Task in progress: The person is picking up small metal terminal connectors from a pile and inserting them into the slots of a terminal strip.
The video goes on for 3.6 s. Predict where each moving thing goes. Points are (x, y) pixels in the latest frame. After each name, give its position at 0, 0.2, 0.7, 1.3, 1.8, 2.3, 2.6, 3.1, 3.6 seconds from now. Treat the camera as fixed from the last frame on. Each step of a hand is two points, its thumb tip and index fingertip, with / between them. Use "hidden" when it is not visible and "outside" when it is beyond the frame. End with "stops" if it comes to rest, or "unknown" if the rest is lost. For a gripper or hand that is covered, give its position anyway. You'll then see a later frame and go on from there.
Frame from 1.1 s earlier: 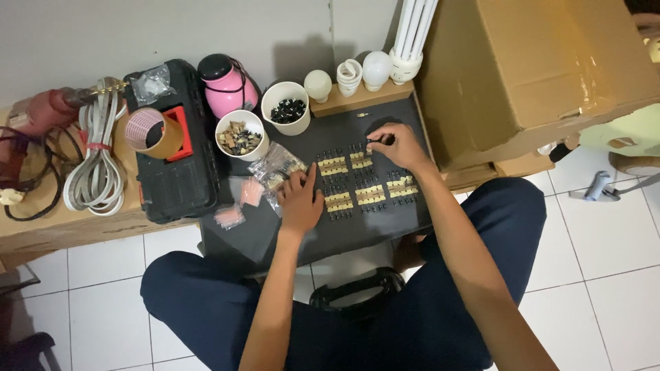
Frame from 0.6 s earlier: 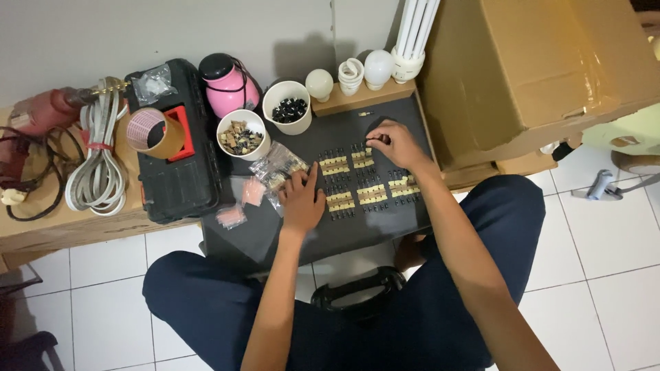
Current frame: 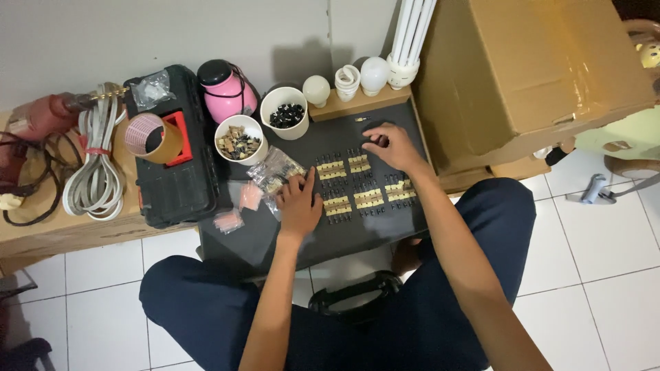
small metal terminal connector: (361, 120) (361, 120) (367, 134) (376, 154) (369, 157) (378, 160) (382, 156) stops
right hand: (365, 144)/(364, 133) (367, 133)/(364, 117) (369, 133)/(370, 131) (379, 155)/(379, 154) (382, 158)/(370, 152) (379, 163)/(375, 156) (388, 159)/(381, 151) (386, 160)/(379, 148) (386, 162)/(383, 151)

